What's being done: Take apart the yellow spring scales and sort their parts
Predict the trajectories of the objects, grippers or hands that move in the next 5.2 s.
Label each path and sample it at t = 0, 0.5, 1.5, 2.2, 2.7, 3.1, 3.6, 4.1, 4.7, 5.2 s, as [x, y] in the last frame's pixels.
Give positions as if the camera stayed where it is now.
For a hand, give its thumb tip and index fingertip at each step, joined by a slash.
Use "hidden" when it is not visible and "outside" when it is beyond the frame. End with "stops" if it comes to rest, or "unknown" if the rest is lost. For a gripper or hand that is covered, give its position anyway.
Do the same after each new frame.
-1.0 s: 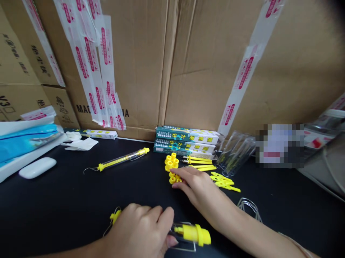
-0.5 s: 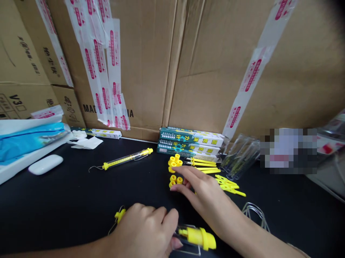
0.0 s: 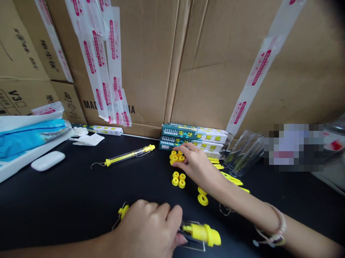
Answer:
yellow spring scale with clear tube: [170, 226] [166, 220] [164, 205] [167, 209] [165, 207] [167, 209] [168, 210] [167, 209] [168, 211] [165, 208]
yellow screw-on ring cap: [216, 238] [210, 225] [206, 210] [212, 220] [213, 217] [213, 222] [213, 223] [211, 220] [212, 226] [210, 214]
left hand: [169, 233]/[169, 232] [164, 226]/[167, 227] [166, 208]/[169, 214] [165, 212]/[170, 219] [166, 211]/[171, 218] [164, 213]/[170, 222] [165, 212]/[171, 225] [167, 212]/[170, 225] [167, 213]/[171, 222] [167, 211]/[169, 218]
right hand: [174, 162]/[172, 151] [185, 164]/[186, 157] [205, 212]/[208, 211] [212, 227]/[210, 226] [209, 226]/[209, 210] [214, 224]/[219, 238] [219, 224]/[225, 243] [215, 225]/[221, 238] [218, 225]/[210, 235] [207, 219]/[205, 209]

